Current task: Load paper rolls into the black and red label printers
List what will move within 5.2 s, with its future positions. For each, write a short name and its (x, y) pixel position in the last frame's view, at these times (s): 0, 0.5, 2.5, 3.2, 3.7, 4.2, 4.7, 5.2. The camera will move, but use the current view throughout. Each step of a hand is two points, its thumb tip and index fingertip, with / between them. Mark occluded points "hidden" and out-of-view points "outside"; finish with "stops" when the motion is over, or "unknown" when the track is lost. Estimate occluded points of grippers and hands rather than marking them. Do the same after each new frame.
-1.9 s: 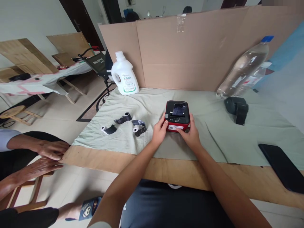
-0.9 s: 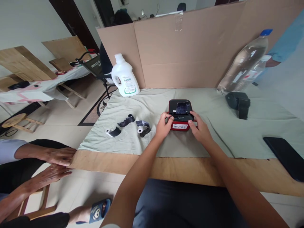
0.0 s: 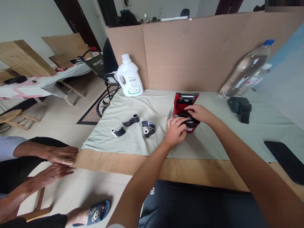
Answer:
paper roll with black tail: (188, 115) (188, 115) (144, 109) stops
paper roll with black tail: (148, 130) (148, 130) (188, 118) (186, 117) (189, 122) (189, 125) hidden hidden
left hand: (184, 130)/(187, 132) (186, 130)/(187, 127) (184, 130)/(182, 119) (183, 126)/(188, 124) (182, 126)/(188, 124) (181, 125)/(185, 120) (182, 123)/(177, 115) (183, 122)/(178, 114)
right hand: (189, 112)/(184, 112) (188, 113)/(188, 111) (192, 113)/(187, 109) (186, 113)/(182, 112) (199, 99)/(196, 98) (196, 114)/(195, 106) stops

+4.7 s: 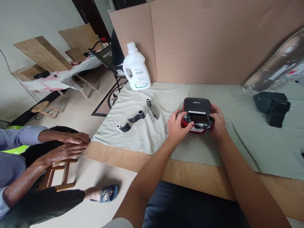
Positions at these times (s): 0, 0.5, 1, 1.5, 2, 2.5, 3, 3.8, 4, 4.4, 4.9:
red and black label printer: (197, 115) (197, 116) (198, 116) (196, 116) (196, 116) (195, 117) (196, 116) (196, 115) (176, 102) (145, 93) (144, 93)
paper roll with black tail: (150, 104) (150, 104) (150, 104) (150, 104) (148, 102) (151, 103) (135, 126) stops
left hand: (190, 123)/(186, 114) (192, 122)/(187, 113) (188, 121)/(187, 113) (159, 107)/(158, 104) (150, 104)/(150, 100) (152, 106)/(152, 101) (136, 128)/(140, 122) (185, 110)/(184, 107) (164, 98)/(166, 96) (136, 90)/(138, 90) (136, 89)/(136, 88)
right hand: (208, 115)/(208, 105) (209, 115)/(208, 107) (209, 114)/(208, 108) (210, 114)/(208, 108) (209, 114)/(208, 108) (210, 114)/(208, 108) (210, 114)/(209, 109) (195, 132)/(203, 113) (176, 115)/(182, 97) (145, 101)/(150, 87) (147, 100)/(150, 89)

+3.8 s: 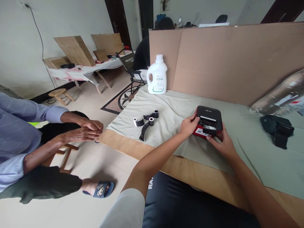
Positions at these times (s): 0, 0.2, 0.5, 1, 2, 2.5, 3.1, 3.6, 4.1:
red and black label printer: (208, 122) (191, 108) (163, 96) (160, 97) stops
small black label printer: (276, 127) (276, 127) (276, 127) (276, 127) (275, 126) (238, 127) (207, 125) stops
left hand: (199, 116)/(198, 114) (181, 103)/(183, 102) (155, 92)/(157, 93) (154, 92)/(155, 91) (191, 158)/(194, 145) stops
right hand: (206, 137)/(215, 122) (190, 119)/(198, 105) (162, 103)/(169, 93) (162, 103)/(166, 94) (262, 128)/(296, 128) (229, 131)/(248, 129) (199, 129)/(213, 127) (198, 131)/(213, 128) (200, 131)/(218, 126)

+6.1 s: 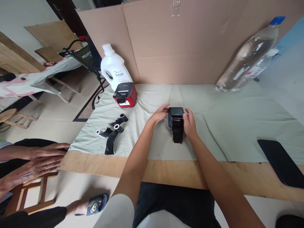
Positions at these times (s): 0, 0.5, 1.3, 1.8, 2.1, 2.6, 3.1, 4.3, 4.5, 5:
paper roll with black tail: (116, 130) (116, 130) (116, 130) (116, 130) (116, 130) (116, 130) (116, 130) (144, 132) (167, 129) (174, 121)
paper roll with black tail: hidden hidden hidden (176, 113) (177, 113) (178, 113) (140, 119) (133, 129) stops
left hand: (168, 116)/(171, 104) (167, 113)/(168, 106) (167, 109)/(169, 105) (169, 108)/(171, 104) (174, 111)/(178, 108) (173, 115)/(178, 114) (141, 121)/(139, 118) (144, 134)/(142, 129) (167, 133)/(167, 125) (172, 127)/(170, 113)
right hand: (184, 113)/(184, 108) (184, 113)/(183, 109) (185, 113)/(183, 110) (184, 113)/(180, 112) (184, 113)/(181, 112) (185, 113)/(181, 112) (193, 111)/(185, 112) (168, 125)/(167, 124) (165, 126)/(164, 122) (173, 125)/(172, 119)

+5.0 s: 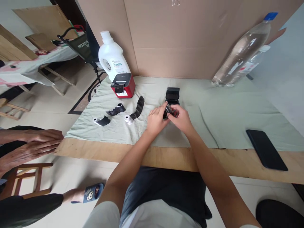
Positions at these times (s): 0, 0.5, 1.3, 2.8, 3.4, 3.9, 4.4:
small black label printer: (172, 99) (172, 99) (170, 103) (167, 107) (169, 108) (169, 108) (170, 110)
left hand: (168, 117)/(167, 103) (171, 121)/(169, 111) (172, 121)/(171, 112) (171, 122)/(174, 121) (172, 122)/(175, 121) (172, 122)/(175, 121) (161, 117)/(162, 112)
right hand: (169, 114)/(168, 109) (174, 102)/(169, 101) (175, 102)/(174, 100) (174, 105)/(176, 104) (172, 108)/(172, 102) (172, 107)/(171, 102) (174, 105)/(174, 102)

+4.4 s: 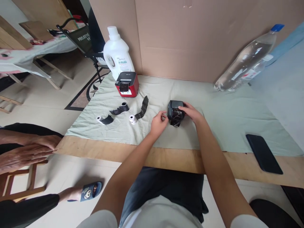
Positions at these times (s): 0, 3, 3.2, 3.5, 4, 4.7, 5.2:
red and black label printer: (127, 84) (141, 75) (168, 87) (182, 106) (178, 108) stops
small black label printer: (176, 111) (235, 100) stops
left hand: (166, 119)/(167, 113) (133, 78)/(133, 76) (159, 92)/(156, 85) (174, 111)/(172, 104) (172, 114)/(168, 107) (173, 115)/(167, 107) (168, 110)/(168, 110)

